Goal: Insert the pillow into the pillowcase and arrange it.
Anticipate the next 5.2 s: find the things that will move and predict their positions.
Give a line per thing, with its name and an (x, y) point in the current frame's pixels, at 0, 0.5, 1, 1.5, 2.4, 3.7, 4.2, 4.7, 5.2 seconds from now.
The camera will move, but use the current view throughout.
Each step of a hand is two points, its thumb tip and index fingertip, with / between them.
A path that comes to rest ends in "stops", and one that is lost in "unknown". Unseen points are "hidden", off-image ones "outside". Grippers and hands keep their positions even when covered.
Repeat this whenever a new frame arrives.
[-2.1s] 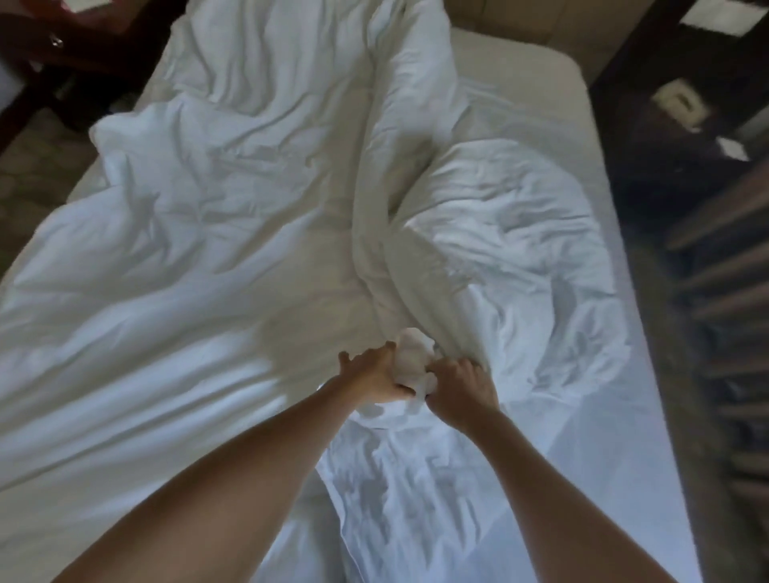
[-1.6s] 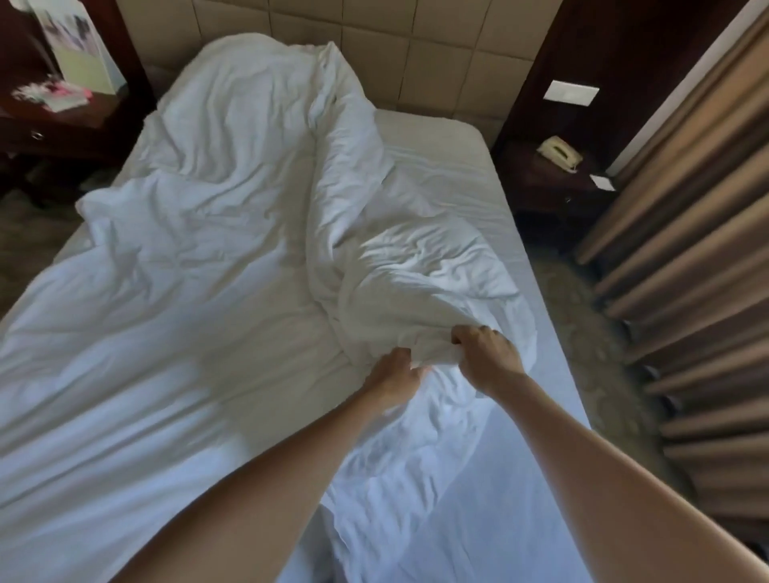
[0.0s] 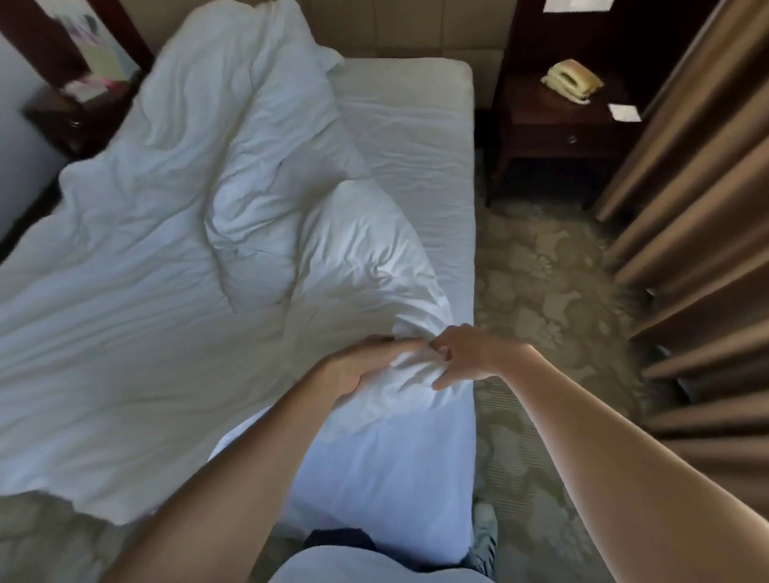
white duvet: (228, 270) (272, 286) (224, 290) (277, 249) (428, 298) (277, 249) (223, 311) (248, 299) (294, 240)
left hand: (425, 340)/(422, 343) (433, 399)/(405, 381) (323, 453)/(321, 440) (406, 400)/(359, 388) (575, 543)/(542, 520) (390, 336)/(365, 346) (372, 356)/(339, 374) (365, 344)/(358, 360) (416, 320)/(402, 340)
right hand: (436, 386)/(431, 365) (444, 410)/(395, 365) (359, 404)/(347, 387) (401, 386)/(391, 365) (586, 471)/(597, 472) (381, 315)/(375, 319) (368, 349)/(338, 358) (360, 348)/(356, 339) (399, 323)/(400, 305)

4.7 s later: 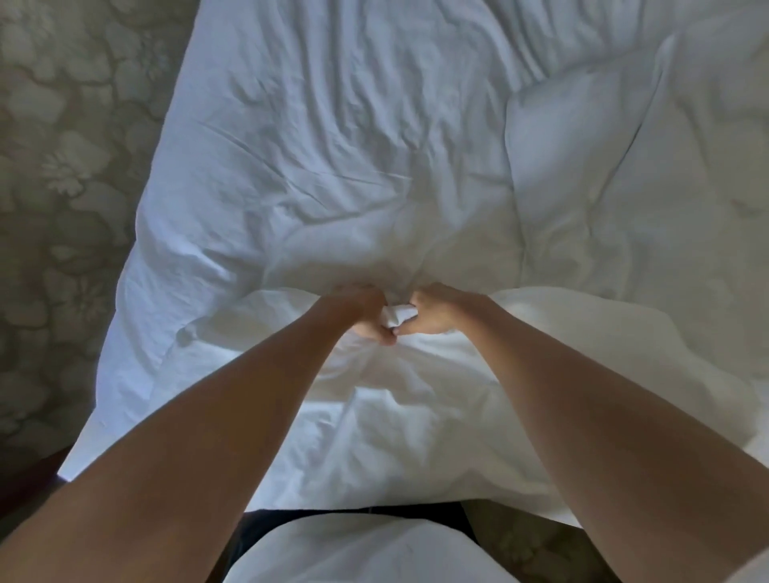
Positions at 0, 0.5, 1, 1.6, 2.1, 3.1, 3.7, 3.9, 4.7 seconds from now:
white duvet: (505, 132) (651, 302) outside hidden hidden (635, 190) stops
left hand: (396, 342)/(379, 320) (382, 496)/(359, 444) outside outside outside outside outside outside outside
right hand: (392, 331)/(415, 321) (383, 461)/(424, 464) outside outside outside outside outside outside outside

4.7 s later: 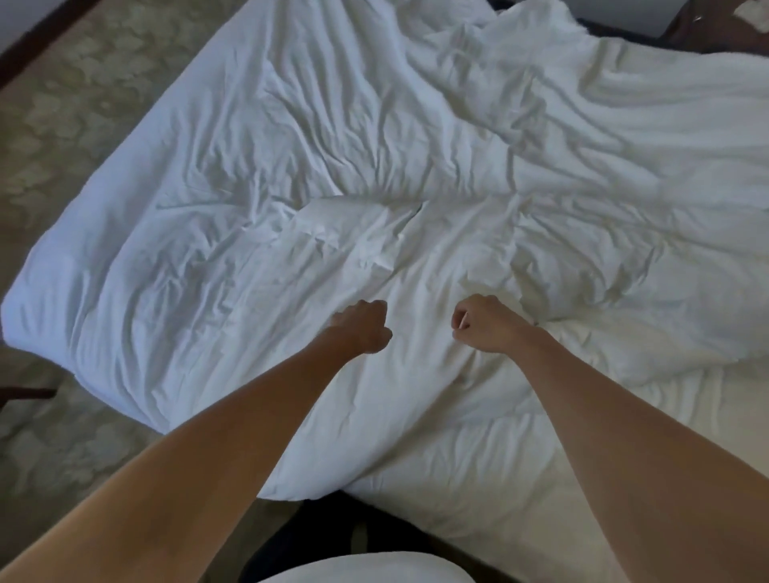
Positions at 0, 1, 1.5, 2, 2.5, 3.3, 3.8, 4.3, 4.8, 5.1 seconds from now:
white duvet: (384, 210) (380, 209) (397, 205) (393, 211) (436, 305) outside outside outside outside outside
left hand: (381, 329)/(377, 320) (370, 257)/(363, 225) (385, 223)/(374, 247) (436, 339)/(439, 318) outside/(523, 561) outside outside outside outside outside
right hand: (457, 332)/(456, 331) (401, 250)/(385, 205) (438, 264)/(431, 252) (492, 299)/(482, 227) outside/(468, 483) outside outside unknown

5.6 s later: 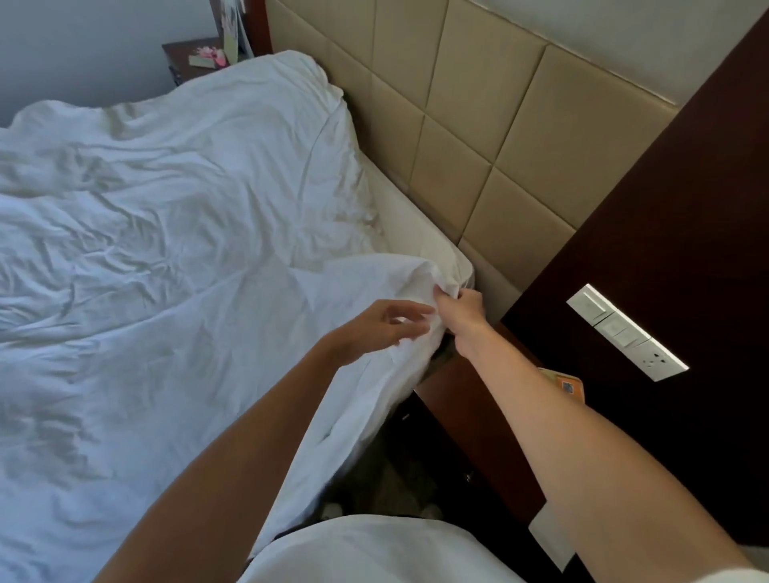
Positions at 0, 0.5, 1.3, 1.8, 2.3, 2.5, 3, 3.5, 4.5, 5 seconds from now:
white duvet: (144, 295) (224, 260) (321, 215) (343, 196) (370, 209) (375, 219) (369, 215) (312, 190) (216, 212) (205, 222)
left hand: (426, 326)/(434, 315) (442, 275)/(428, 297) (515, 300)/(523, 295) (478, 284)/(487, 283) (469, 278)/(468, 256) (477, 294)/(473, 276) (465, 300)/(461, 301) (482, 257)/(477, 255) (422, 240)/(420, 240) (388, 261)/(382, 271)
right hand: (435, 286)/(430, 295) (467, 327)/(460, 336) (490, 306)/(506, 302) (476, 295)/(481, 293) (465, 293)/(469, 296) (459, 293)/(464, 300) (452, 292)/(464, 291) (482, 261)/(473, 246) (428, 243)/(427, 237) (424, 198)/(441, 216)

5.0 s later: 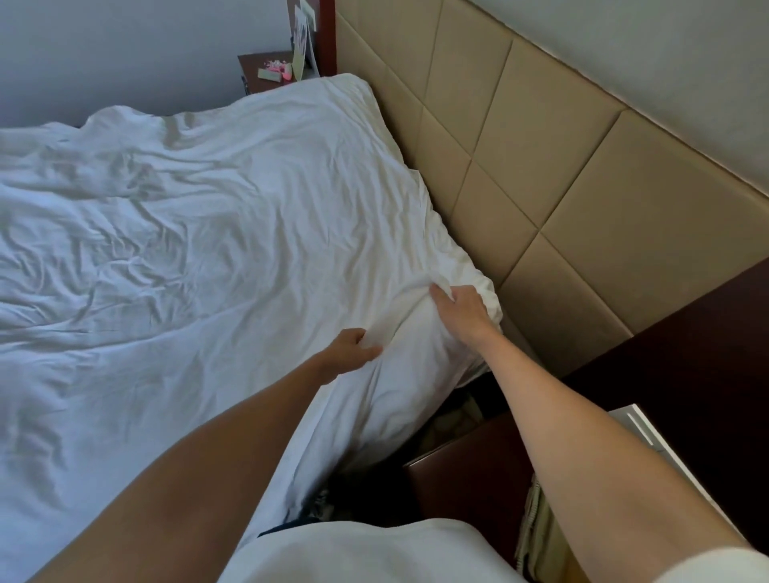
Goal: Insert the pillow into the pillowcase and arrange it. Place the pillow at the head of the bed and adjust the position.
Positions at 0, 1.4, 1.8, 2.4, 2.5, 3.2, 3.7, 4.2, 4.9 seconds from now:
white duvet: (168, 288) (207, 153) (290, 157) (271, 133) (261, 132) (162, 284) stops
left hand: (382, 345)/(374, 352) (298, 107)/(300, 127) (334, 28)/(332, 42) (346, 119)/(342, 125) (345, 129)/(339, 122) (282, 173)/(285, 178) (111, 294)/(121, 297) outside outside
right hand: (433, 283)/(449, 311) (379, 126)/(388, 138) (409, 75)/(408, 80) (411, 128)/(409, 136) (411, 128)/(410, 135) (309, 176)/(309, 179) (164, 277)/(163, 284) (8, 378)/(14, 381) outside

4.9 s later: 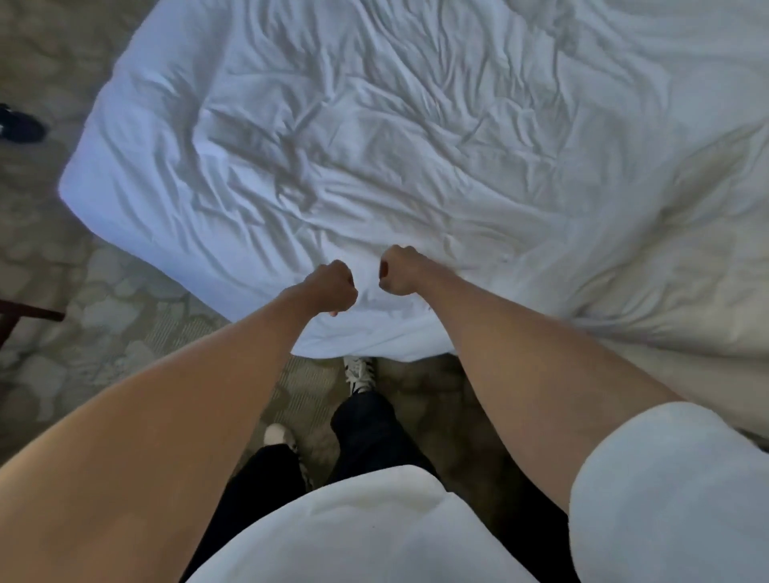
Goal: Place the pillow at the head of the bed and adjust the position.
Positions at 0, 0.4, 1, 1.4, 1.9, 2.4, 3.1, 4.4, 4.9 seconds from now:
white duvet: (445, 132) (445, 132) (439, 203) (449, 178) (473, 88) (453, 16) outside outside outside
left hand: (339, 294)/(343, 303) (361, 352)/(361, 351) (374, 341)/(375, 340) (390, 348)/(378, 314) (401, 195)/(406, 186) (393, 81)/(384, 68) outside outside/(202, 24) outside
right hand: (385, 283)/(385, 276) (403, 346)/(401, 331) (415, 345)/(403, 325) (413, 315)/(404, 305) (533, 173)/(499, 157) (474, 47)/(450, 51) (404, 15)/outside outside outside/(140, 19)

